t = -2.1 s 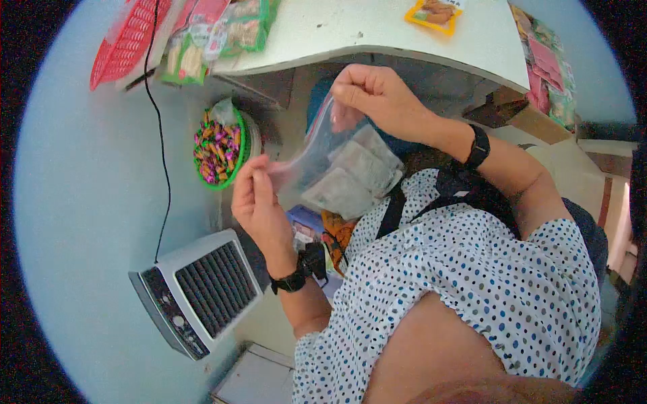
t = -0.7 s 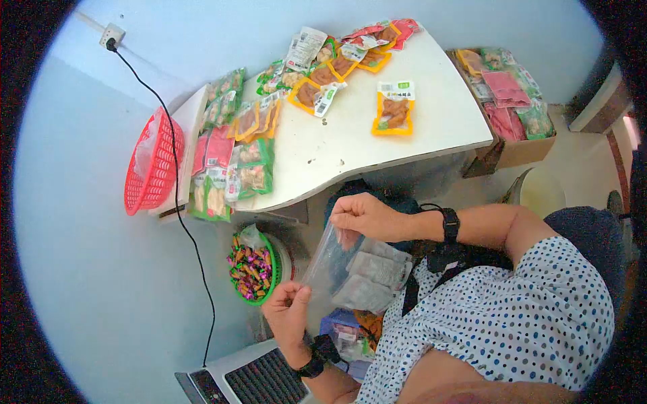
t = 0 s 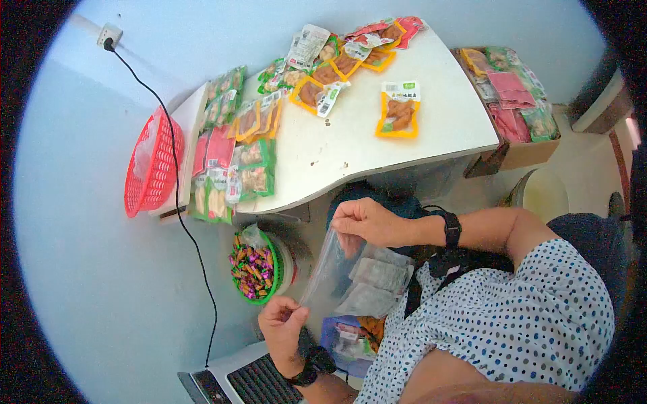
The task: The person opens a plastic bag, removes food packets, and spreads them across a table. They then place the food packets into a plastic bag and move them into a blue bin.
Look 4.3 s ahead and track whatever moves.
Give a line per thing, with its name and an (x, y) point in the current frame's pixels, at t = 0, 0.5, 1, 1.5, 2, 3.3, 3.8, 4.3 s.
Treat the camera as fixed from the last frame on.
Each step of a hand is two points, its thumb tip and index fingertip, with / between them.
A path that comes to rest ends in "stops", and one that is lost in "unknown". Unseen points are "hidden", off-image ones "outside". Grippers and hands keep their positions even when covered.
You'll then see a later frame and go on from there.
clear zip bag filled with white packets: (362, 277) (351, 285) (348, 292) (350, 298) (351, 304) (344, 302) (328, 311) (350, 307)
left hand: (305, 304)/(297, 308) (312, 294)/(296, 291) (324, 292)/(324, 284) (323, 298)/(325, 290) (324, 301)/(330, 293) (307, 307)/(308, 303) (291, 324)/(295, 319) (326, 344)/(332, 341)
right hand: (335, 224)/(339, 234) (339, 240)/(337, 237) (319, 250)/(319, 245) (318, 282)/(306, 286) (317, 304)/(310, 302) (344, 258)/(343, 248) (325, 251)/(331, 246) (367, 271)/(372, 263)

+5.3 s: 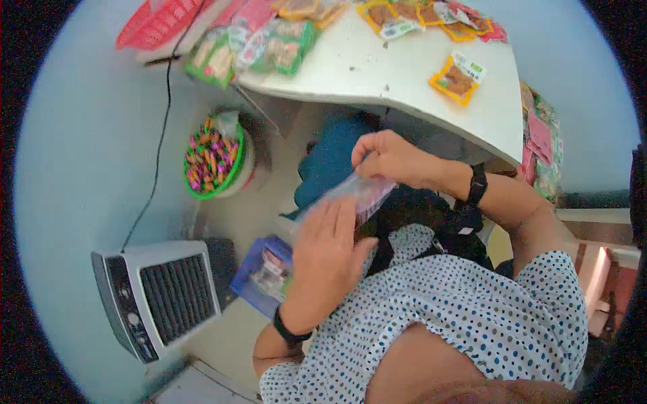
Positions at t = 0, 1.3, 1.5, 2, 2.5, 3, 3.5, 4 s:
clear zip bag filled with white packets: (360, 197) outside outside outside outside outside stops
green-edged snack packet: hidden outside outside outside outside outside outside (354, 0)
left hand: (370, 239)/(353, 198) (284, 11)/(279, 12) (284, 9)/outside (282, 1)/outside (272, 7)/outside outside/(208, 7) outside outside
right hand: (360, 173)/(359, 169) (456, 62)/(444, 68) (471, 64)/(460, 70) (486, 59)/(475, 60) (485, 57)/(474, 56) (480, 48)/(480, 37) (490, 45)/(507, 35) (495, 17)/(513, 16)

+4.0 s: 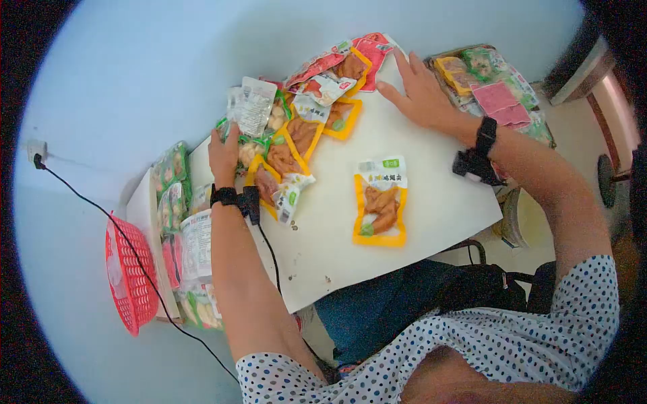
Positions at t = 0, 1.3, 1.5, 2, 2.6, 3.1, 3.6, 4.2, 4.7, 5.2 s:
clear zip bag with red seal: (114, 258) (114, 258) (114, 258) (114, 258) (114, 258) (135, 254) (117, 286) (153, 376) (278, 348) (316, 349)
yellow-edged meat snack packet: (341, 117) (385, 144) (385, 145) (383, 162) stops
yellow-edged meat snack packet: (305, 129) (362, 110) (360, 115) (373, 118) stops
white-backed snack packet: (254, 105) (326, 118) (321, 116) (317, 125) stops
green-edged snack packet: (249, 153) (309, 177) (312, 176) (313, 188) stops
small green-edged snack packet: hidden (282, 130) (286, 137) (283, 148) stops
red and white snack packet: hidden (267, 101) (274, 95) (268, 115) stops
bunch of red and yellow snack packets: (344, 69) (337, 65) (334, 66) (327, 64) stops
left hand: (236, 130)/(216, 129) (248, 113)/(235, 114) (271, 111)/(261, 111) (227, 158)/(206, 146) (140, 250)/(138, 252) (147, 257)/(145, 257) (105, 283)/(106, 286) (153, 294)/(147, 298) (308, 295)/(285, 273) (308, 281)/(304, 267)
right hand: (383, 85)/(402, 50) (363, 69)/(358, 47) (356, 78)/(349, 55) (358, 58)/(350, 39) (377, 45)/(377, 32) (375, 53)/(374, 39) (371, 59)/(370, 44) (383, 47)/(373, 29) (294, 302)/(283, 277) (323, 283)/(309, 272)

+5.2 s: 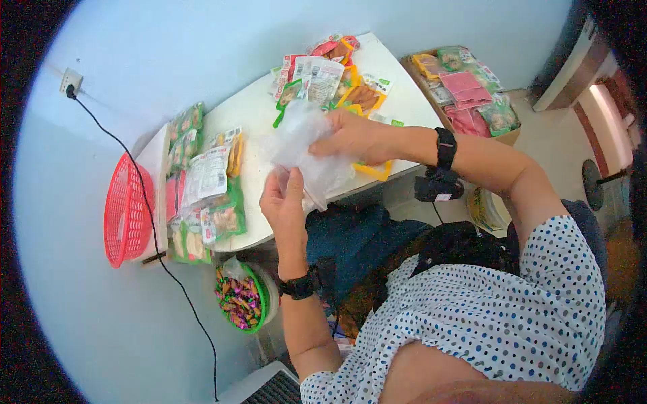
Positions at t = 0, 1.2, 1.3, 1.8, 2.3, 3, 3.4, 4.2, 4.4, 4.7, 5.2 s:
clear zip bag with red seal: (301, 149) (246, 139) (244, 139) (262, 173) (281, 223) (297, 264) (297, 253) (263, 236) (193, 244) (230, 182) (262, 176)
left hand: (295, 171)/(294, 165) (252, 177)/(265, 179) (251, 178)/(265, 179) (257, 184)/(263, 177) (247, 212)/(256, 198) (260, 261)/(271, 265) (256, 267)/(266, 266) (228, 271)/(230, 263) (187, 272)/(184, 265) (265, 185)/(255, 173) (299, 181)/(299, 171)
right hand: (312, 152)/(300, 150) (285, 46)/(296, 49) (287, 44)/(298, 45) (285, 86)/(300, 76) (302, 164)/(298, 159) (317, 155)/(317, 161) (333, 188)/(325, 188) (334, 168)/(330, 164) (321, 162)/(316, 154) (294, 175)/(289, 174) (301, 170)/(296, 159)

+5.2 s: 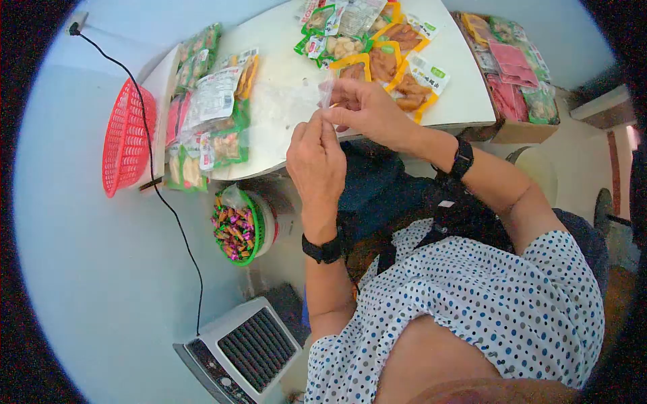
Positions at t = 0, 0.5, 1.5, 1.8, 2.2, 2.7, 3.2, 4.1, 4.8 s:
clear zip bag with red seal: (286, 113) (286, 113) (306, 107) (298, 106) (292, 101) (291, 99) (289, 99) (301, 97) (319, 109)
yellow-edged meat snack packet: (351, 73) (351, 73) (358, 89) (351, 94) (351, 94) (325, 92) (365, 58) (301, 99) (303, 123)
left hand: (325, 122)/(324, 111) (326, 128)/(325, 113) (323, 126)/(307, 116) (311, 131)/(306, 133) (293, 128)/(288, 131) (295, 125)/(292, 124) (308, 110)/(304, 108) (330, 101)/(325, 95) (332, 115)/(327, 110)
right hand: (327, 110)/(322, 98) (324, 106)/(320, 104) (354, 75)/(372, 59) (359, 58)/(359, 51) (328, 45)/(324, 36) (344, 89)/(356, 78) (408, 36)/(405, 39) (344, 106)/(331, 102) (372, 105)/(368, 96)

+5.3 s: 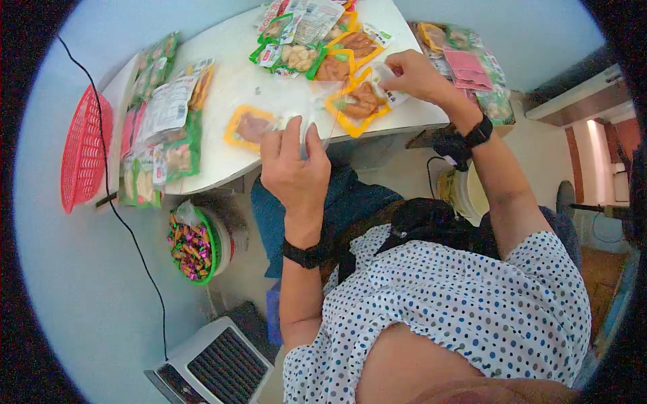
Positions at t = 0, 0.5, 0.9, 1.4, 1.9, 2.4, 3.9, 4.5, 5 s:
clear zip bag with red seal: (278, 115) (269, 110) (264, 112) (274, 104) (286, 110) (288, 110) (259, 116) (263, 116) (279, 113)
yellow-edged meat snack packet: (259, 129) (244, 123) (226, 120) (243, 118) (263, 125) (271, 125) (215, 140) (221, 143) (254, 130)
yellow-edged chicken wing packet: (364, 101) (353, 116) (285, 98) (270, 86) (282, 90) (290, 91) (243, 96) (254, 94) (279, 86)
yellow-edged meat snack packet: (334, 72) (334, 72) (334, 72) (334, 72) (334, 72) (337, 72) (288, 115) (245, 132) (258, 130)
left hand: (308, 129)/(299, 120) (301, 119)/(295, 112) (301, 114)/(294, 104) (304, 117)/(296, 107) (311, 134)/(299, 123) (307, 139)/(303, 140) (298, 126)/(293, 120) (297, 130)/(292, 126) (302, 132)/(300, 130)
right hand: (384, 90)/(387, 70) (386, 102)/(367, 95) (320, 113)/(302, 91) (298, 113)/(289, 107) (353, 71)/(371, 68) (349, 82)/(355, 80) (322, 111)/(305, 100) (275, 128)/(270, 125) (371, 40)/(373, 24)

